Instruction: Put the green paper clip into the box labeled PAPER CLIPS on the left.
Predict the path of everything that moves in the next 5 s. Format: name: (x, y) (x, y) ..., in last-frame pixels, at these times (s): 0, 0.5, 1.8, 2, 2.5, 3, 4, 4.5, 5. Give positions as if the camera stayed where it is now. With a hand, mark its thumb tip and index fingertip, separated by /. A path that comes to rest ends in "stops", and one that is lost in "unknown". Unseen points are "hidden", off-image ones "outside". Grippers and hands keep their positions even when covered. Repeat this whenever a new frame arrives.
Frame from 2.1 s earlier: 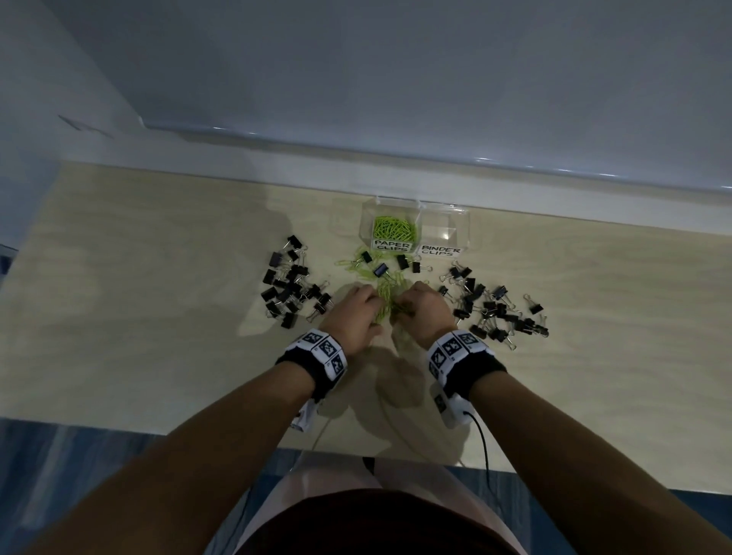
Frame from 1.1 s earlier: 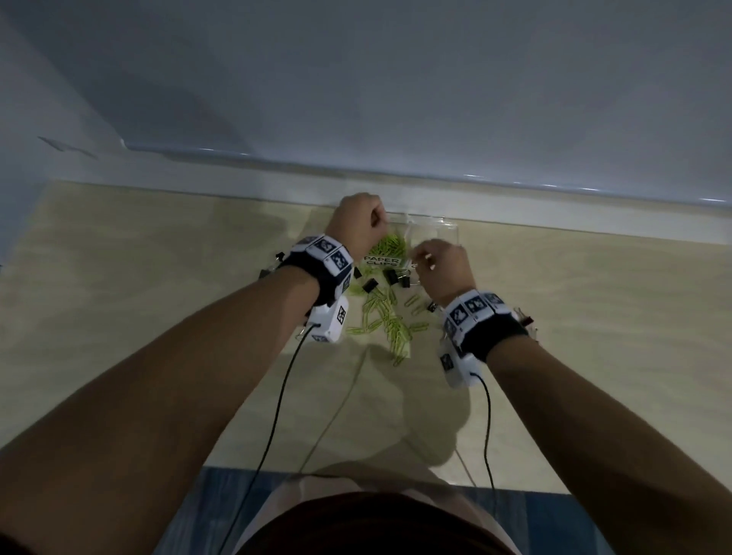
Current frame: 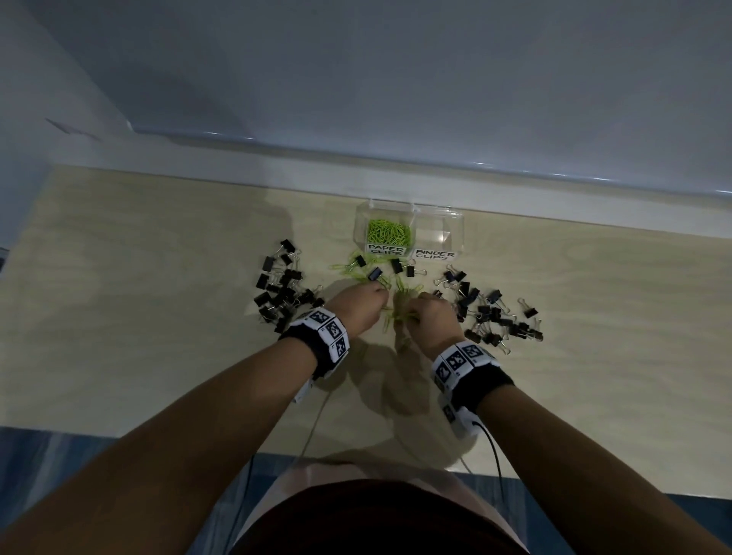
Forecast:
black binder clip: (360, 261) (360, 261) (360, 261) (360, 261) (360, 261) (362, 261) (364, 262) (305, 256) (305, 256)
black binder clip: (396, 266) (396, 266) (396, 266) (396, 266) (396, 266) (396, 266) (396, 266) (396, 266) (403, 280)
black binder clip: (411, 271) (411, 271) (411, 271) (411, 271) (411, 271) (411, 271) (413, 289) hidden hidden
bunch of green paper clips: (406, 312) (408, 221) hidden hidden hidden hidden hidden hidden hidden
bunch of green paper clips: hidden hidden hidden (391, 319) (397, 305) (407, 230) hidden hidden hidden
left hand: (377, 305)/(379, 303) (377, 253)/(378, 247) (342, 330)/(368, 295) (376, 337)/(377, 289) (372, 303)/(378, 296) (381, 264)/(387, 263) (371, 263)/(369, 262) (347, 272)/(358, 263) (364, 288)/(375, 270)
right hand: (412, 320)/(403, 316) (403, 228)/(400, 224) (404, 363)/(412, 314) (394, 350)/(394, 315) (402, 320)/(396, 316) (406, 238)/(403, 233) (415, 294)/(413, 291) (429, 295)/(417, 277) (408, 290)/(400, 276)

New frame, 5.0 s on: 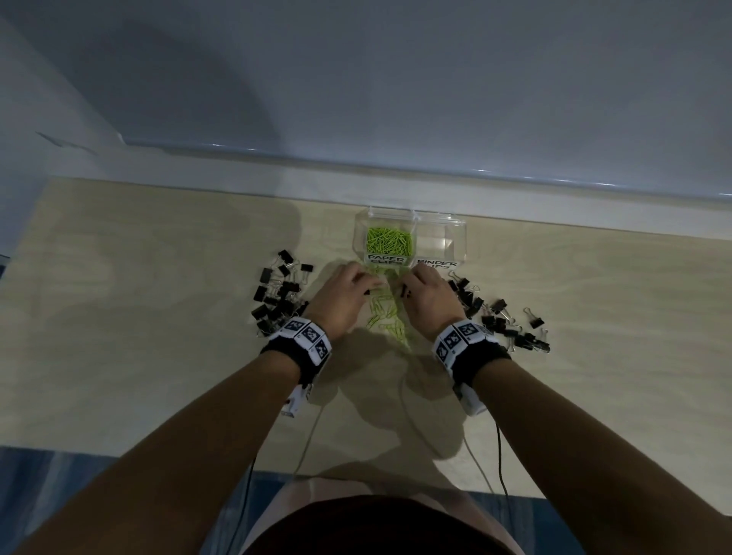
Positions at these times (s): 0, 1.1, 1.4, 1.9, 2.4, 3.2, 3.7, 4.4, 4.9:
black binder clip: (367, 292) (309, 275) stops
bunch of green paper clips: hidden (376, 316) (379, 325) (376, 312) (389, 228) hidden hidden hidden hidden
bunch of green paper clips: hidden (390, 317) (396, 330) (407, 311) (403, 243) hidden hidden hidden hidden
bunch of green paper clips: hidden hidden hidden hidden hidden (391, 342) (384, 336) (381, 299) (387, 243)
bunch of green paper clips: hidden hidden hidden hidden hidden (409, 349) (400, 337) (420, 271) hidden
left hand: (364, 300)/(375, 281) (384, 337)/(376, 271) (377, 342)/(382, 308) (374, 317)/(376, 312) (387, 222)/(390, 218) (385, 348)/(387, 310) (383, 342)/(381, 330) (383, 297)/(379, 294) (390, 253)/(389, 235)
right hand: (409, 301)/(401, 286) (386, 340)/(395, 280) (396, 347)/(389, 313) (406, 317)/(404, 314) (406, 249)/(392, 233) (410, 362)/(398, 319) (411, 345)/(402, 333) (419, 275)/(418, 275) (421, 269)/(415, 265)

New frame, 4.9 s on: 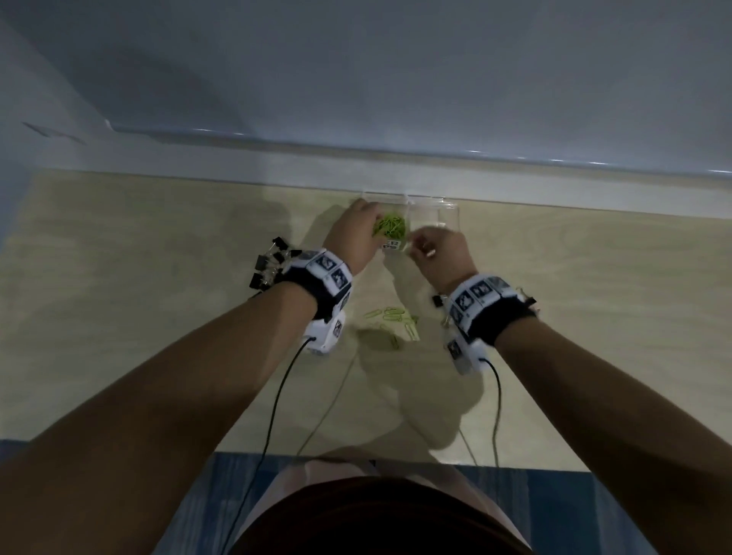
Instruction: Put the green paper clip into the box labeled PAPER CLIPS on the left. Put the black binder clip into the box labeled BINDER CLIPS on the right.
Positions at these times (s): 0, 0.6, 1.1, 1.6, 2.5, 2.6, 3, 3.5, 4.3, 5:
bunch of black binder clips: hidden hidden hidden hidden hidden hidden (272, 280) (272, 280) (282, 260) (315, 292)
black binder clip: hidden hidden hidden hidden hidden hidden hidden hidden (305, 263) (382, 305)
left hand: (384, 236)/(382, 218) (377, 326)/(381, 316) (365, 323)/(375, 307) (365, 262)/(366, 266) (362, 338)/(362, 339) (362, 337)/(361, 338) (364, 336)/(360, 330) (372, 229)/(374, 231) (295, 275)/(284, 265) (326, 303)/(316, 296)
right hand: (414, 251)/(409, 248) (403, 334)/(395, 320) (404, 326)/(407, 317) (417, 273)/(408, 271) (425, 338)/(419, 323) (430, 338)/(418, 326) (423, 338)/(419, 310) (412, 227)/(406, 223) (302, 269)/(291, 249) (381, 306)/(376, 306)

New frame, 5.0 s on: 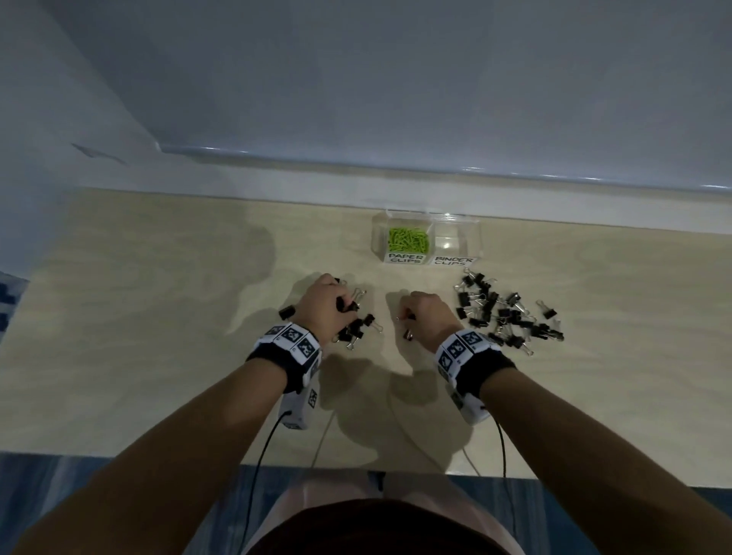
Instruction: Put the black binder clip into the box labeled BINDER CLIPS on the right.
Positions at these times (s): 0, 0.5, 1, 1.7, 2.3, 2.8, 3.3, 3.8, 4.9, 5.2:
bunch of black binder clips: (345, 304) (446, 249) (456, 248) (456, 248) hidden hidden hidden hidden hidden hidden
black binder clip: (408, 317) (474, 241) (464, 249) (464, 249) hidden hidden hidden hidden hidden hidden
bunch of black binder clips: hidden hidden hidden hidden hidden (291, 332) (288, 332) (297, 335) (443, 223) (452, 240)
bunch of black binder clips: hidden hidden hidden hidden hidden (370, 328) (361, 326) (367, 318) (466, 234) (459, 241)
left hand: (355, 315)/(346, 308) (451, 259)/(444, 260) (390, 263)/(395, 260) (345, 286)/(345, 277) (413, 251)/(419, 242) (269, 322)/(300, 306) (292, 331)/(296, 314) (296, 339)/(301, 325) (456, 225)/(446, 223) (438, 247)/(439, 239)
right hand: (409, 318)/(403, 318) (473, 245)/(469, 239) (420, 337)/(419, 327) (402, 323)/(396, 315) (456, 233)/(459, 225) (377, 334)/(361, 321) (358, 330)/(351, 319) (371, 324)/(370, 316) (463, 240)/(466, 231) (449, 295)/(443, 293)

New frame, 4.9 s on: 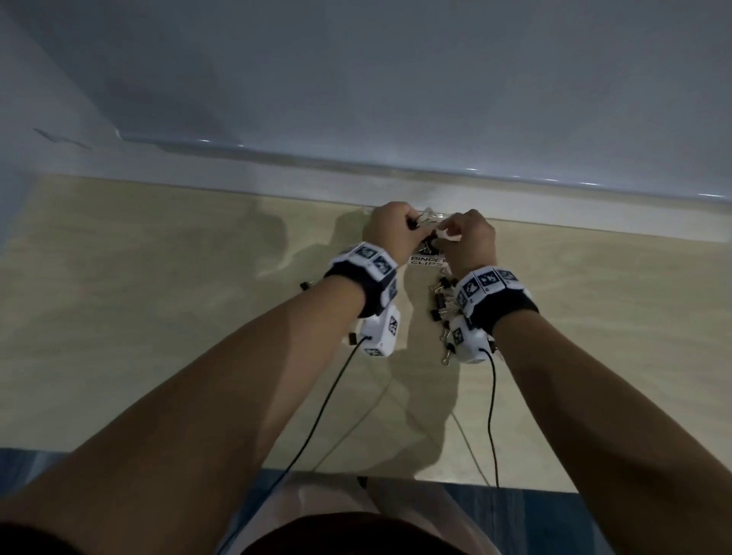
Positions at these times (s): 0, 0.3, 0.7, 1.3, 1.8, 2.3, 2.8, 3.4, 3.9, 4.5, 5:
bunch of black binder clips: (416, 222) (425, 240) hidden hidden hidden hidden hidden hidden hidden hidden hidden
bunch of black binder clips: hidden hidden (299, 305) (286, 324) (288, 327) (291, 323) (411, 232) hidden hidden hidden hidden
bunch of black binder clips: hidden hidden (351, 338) (316, 341) (329, 345) (346, 349) (454, 230) hidden hidden hidden hidden
bunch of black binder clips: hidden hidden hidden hidden hidden hidden hidden (305, 286) (265, 323) (290, 348) (289, 342)
black binder clip: hidden hidden (326, 309) (326, 309) (326, 309) (326, 309) (326, 309) (327, 309) (334, 323) (333, 344) (387, 312)
left hand: (430, 225)/(420, 222) (411, 247)/(413, 238) (305, 306)/(304, 295) (287, 311)/(301, 308) (292, 335)/(294, 323) (294, 333)/(297, 328) (424, 244)/(424, 238) (292, 288)/(313, 282) (274, 322)/(292, 307) (289, 360)/(301, 333) (292, 357)/(296, 348)
right hand: (438, 240)/(442, 231) (422, 297)/(416, 294) (345, 345)/(345, 328) (321, 354)/(320, 343) (349, 361)/(334, 349) (347, 355)/(339, 349) (448, 233)/(451, 226) (336, 310)/(329, 299) (331, 334)/(327, 323) (331, 354)/(323, 340) (379, 326)/(379, 315)

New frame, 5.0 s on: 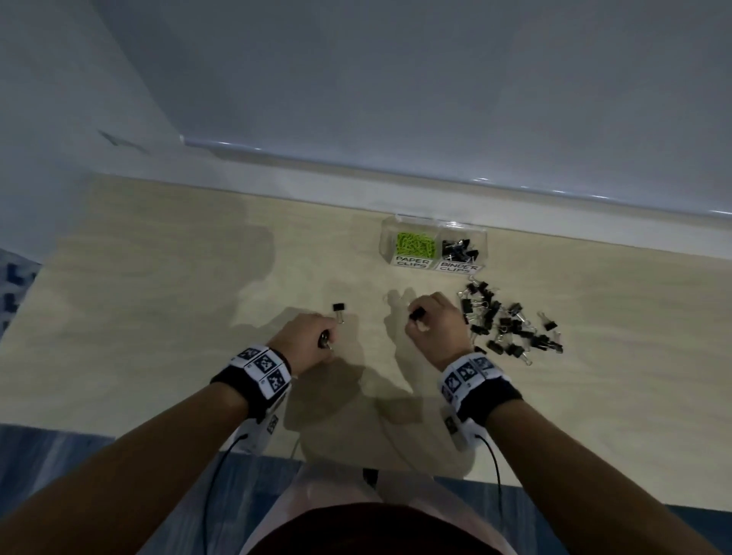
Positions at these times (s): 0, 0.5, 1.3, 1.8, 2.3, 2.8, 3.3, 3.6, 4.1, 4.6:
bunch of black binder clips: (325, 339) (470, 245) hidden hidden hidden hidden hidden hidden hidden hidden
black binder clip: (339, 308) (351, 310) (370, 314) (471, 304) (468, 280) (464, 252) hidden hidden hidden hidden
bunch of black binder clips: hidden hidden (491, 298) (493, 294) (487, 302) (509, 263) hidden hidden hidden hidden
black binder clip: hidden hidden hidden hidden hidden (492, 288) (492, 288) (492, 291) (504, 299) (503, 261)
left hand: (327, 354)/(332, 345) (468, 254)/(469, 243) (368, 319)/(368, 317) (456, 303)/(471, 292) (455, 307)/(459, 302) (468, 259)/(469, 252) (467, 277)/(472, 274) (481, 325)/(478, 292) (473, 321)/(466, 317) (446, 316)/(452, 307)
right hand: (412, 326)/(412, 316) (503, 268)/(491, 253) (461, 334)/(458, 331) (504, 298)/(497, 290) (488, 307)/(477, 301) (493, 268)/(495, 264) (513, 262)/(498, 259) (491, 303)/(475, 283) (490, 308)/(492, 305) (495, 264)/(488, 262)

